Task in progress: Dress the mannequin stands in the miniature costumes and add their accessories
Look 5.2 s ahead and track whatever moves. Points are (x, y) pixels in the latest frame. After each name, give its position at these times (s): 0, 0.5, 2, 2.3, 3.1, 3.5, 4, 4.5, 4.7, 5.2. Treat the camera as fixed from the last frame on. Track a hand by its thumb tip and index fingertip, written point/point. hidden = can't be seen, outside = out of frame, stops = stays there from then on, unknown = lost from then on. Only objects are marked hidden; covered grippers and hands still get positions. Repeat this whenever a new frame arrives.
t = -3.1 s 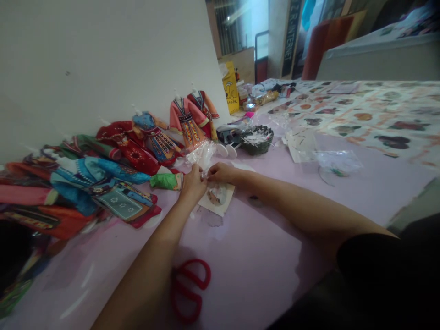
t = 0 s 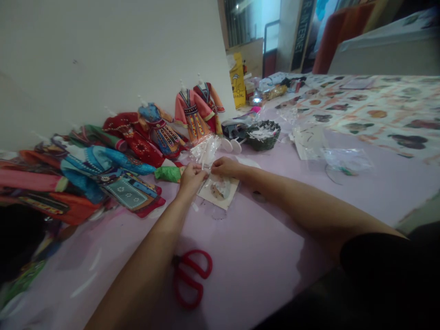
small white tape backing strip: (206, 170) (206, 169) (152, 192) (144, 197) (121, 206) (83, 235) outside outside outside outside
clear adhesive tape piece: hidden hidden hidden hidden hidden (111, 240) (45, 285) outside outside outside
right hand: (213, 172)/(213, 176) (212, 172)/(212, 176) (216, 173)/(215, 175) (213, 173)/(214, 176) (140, 240)/(144, 219) (128, 238)/(123, 245) (53, 286)/(71, 277) outside/(11, 318) outside outside/(2, 313)

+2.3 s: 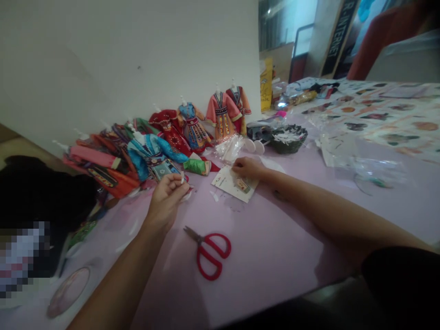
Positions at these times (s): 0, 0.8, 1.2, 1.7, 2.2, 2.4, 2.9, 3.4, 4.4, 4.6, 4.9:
small white tape backing strip: (182, 178) (169, 180) (146, 196) (87, 221) (63, 236) (49, 242) (50, 242) (20, 214) (36, 289) (51, 307) hidden
clear adhesive tape piece: hidden hidden (163, 203) (122, 225) (89, 242) (74, 252) (73, 240) (48, 203) (123, 226) (124, 235) (133, 239)
left hand: (192, 186)/(181, 179) (177, 188)/(168, 184) (156, 205)/(148, 200) (97, 229)/(94, 218) (81, 254)/(73, 231) (68, 260)/(59, 240) (69, 252)/(52, 242) (38, 220)/(28, 216) (37, 296)/(35, 297) (55, 313)/(42, 319) (72, 276)/(56, 276)
right hand: (235, 169)/(235, 171) (185, 207)/(188, 192) (175, 204)/(172, 209) (127, 227)/(136, 224) (90, 242)/(101, 242) (65, 269)/(94, 250) (76, 253)/(91, 240) (65, 214)/(69, 217) (122, 235)/(130, 213) (126, 245)/(131, 227) (138, 249)/(141, 233)

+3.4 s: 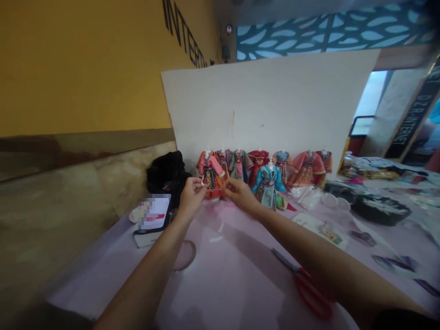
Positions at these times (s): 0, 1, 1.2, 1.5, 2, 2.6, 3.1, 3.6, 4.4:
small white tape backing strip: (203, 181) (199, 231) (199, 250) hidden hidden hidden hidden hidden hidden
clear adhesive tape piece: (221, 181) (272, 213) (272, 220) (278, 226) (275, 224) (273, 226) (275, 224) (281, 229) hidden
left hand: (210, 188)/(202, 183) (201, 235)/(195, 236) (202, 255)/(192, 255) (199, 236)/(194, 230) (195, 246)/(193, 239) (194, 240)/(190, 239) unknown
right hand: (223, 191)/(226, 193) (276, 219)/(276, 206) (277, 227)/(275, 216) (286, 234)/(282, 224) (284, 234)/(278, 226) (281, 237)/(275, 229) (284, 238)/(278, 227) (285, 236)/(280, 232) (284, 234)/(279, 239)

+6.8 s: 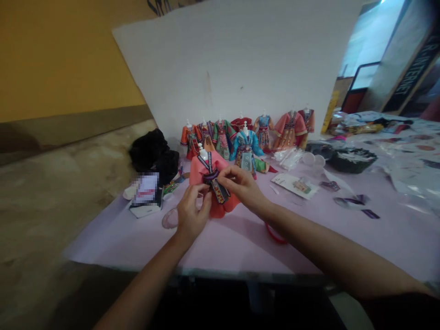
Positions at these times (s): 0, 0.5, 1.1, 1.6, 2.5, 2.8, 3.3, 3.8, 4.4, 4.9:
pink and orange miniature costume on mannequin stand: (213, 182) (214, 179) (216, 178) (219, 178) (219, 176) stops
left hand: (208, 193)/(209, 189) (215, 188)/(206, 173) (220, 178)/(208, 166) (226, 180)/(212, 165) (221, 174)/(210, 162) (220, 174)/(210, 162) (217, 174)/(207, 163) (214, 174)/(205, 161) stops
right hand: (218, 180)/(221, 183) (219, 172)/(223, 177) (222, 174)/(225, 176) (219, 171)/(227, 175) (222, 170)/(227, 173) (223, 171)/(226, 173) (222, 168)/(225, 170) (222, 166)/(223, 167) (221, 163)/(220, 162) (220, 162)/(220, 166)

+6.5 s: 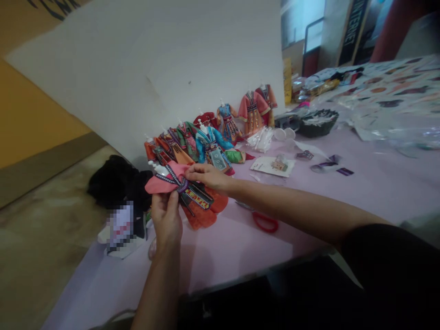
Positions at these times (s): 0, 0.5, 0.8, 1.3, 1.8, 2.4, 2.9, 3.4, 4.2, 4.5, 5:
left hand: (179, 189)/(168, 178) (177, 191)/(167, 180) (179, 192)/(170, 182) (181, 194)/(171, 186) (180, 194)/(172, 187) (183, 194)/(172, 188) (182, 194)/(172, 188) (182, 194)/(173, 188) (180, 190)/(169, 181) (179, 190)/(168, 181) (179, 194)/(165, 190)
right hand: (181, 177)/(188, 178) (193, 176)/(198, 178) (188, 195)/(191, 196) (178, 197)/(185, 194) (185, 194)/(186, 195) (184, 195)/(186, 195) (186, 196)/(187, 196) (188, 194)/(189, 196) (195, 183)/(198, 183) stops

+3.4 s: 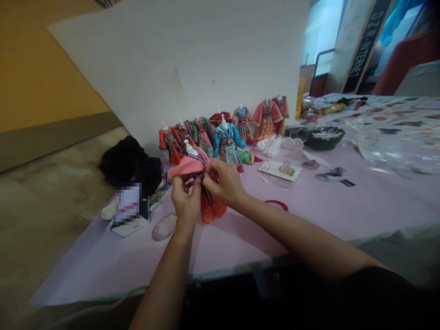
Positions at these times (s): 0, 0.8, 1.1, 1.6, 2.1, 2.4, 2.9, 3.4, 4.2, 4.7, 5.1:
left hand: (201, 177)/(192, 171) (199, 173)/(189, 163) (198, 173)/(188, 163) (198, 176)/(186, 170) (211, 177)/(204, 168) (210, 171)/(209, 166) (208, 174)/(209, 169) (212, 172)/(214, 166) (207, 175)/(200, 174) (208, 181)/(201, 178) (203, 188)/(198, 182)
right hand: (207, 177)/(208, 179) (215, 168)/(218, 168) (216, 164)/(220, 165) (215, 165)/(218, 166) (215, 168)/(216, 169) (214, 168)/(215, 168) (207, 145)/(209, 147) (178, 154)/(185, 153) (210, 134)/(212, 138) (216, 171)/(220, 175) (215, 173)/(222, 177)

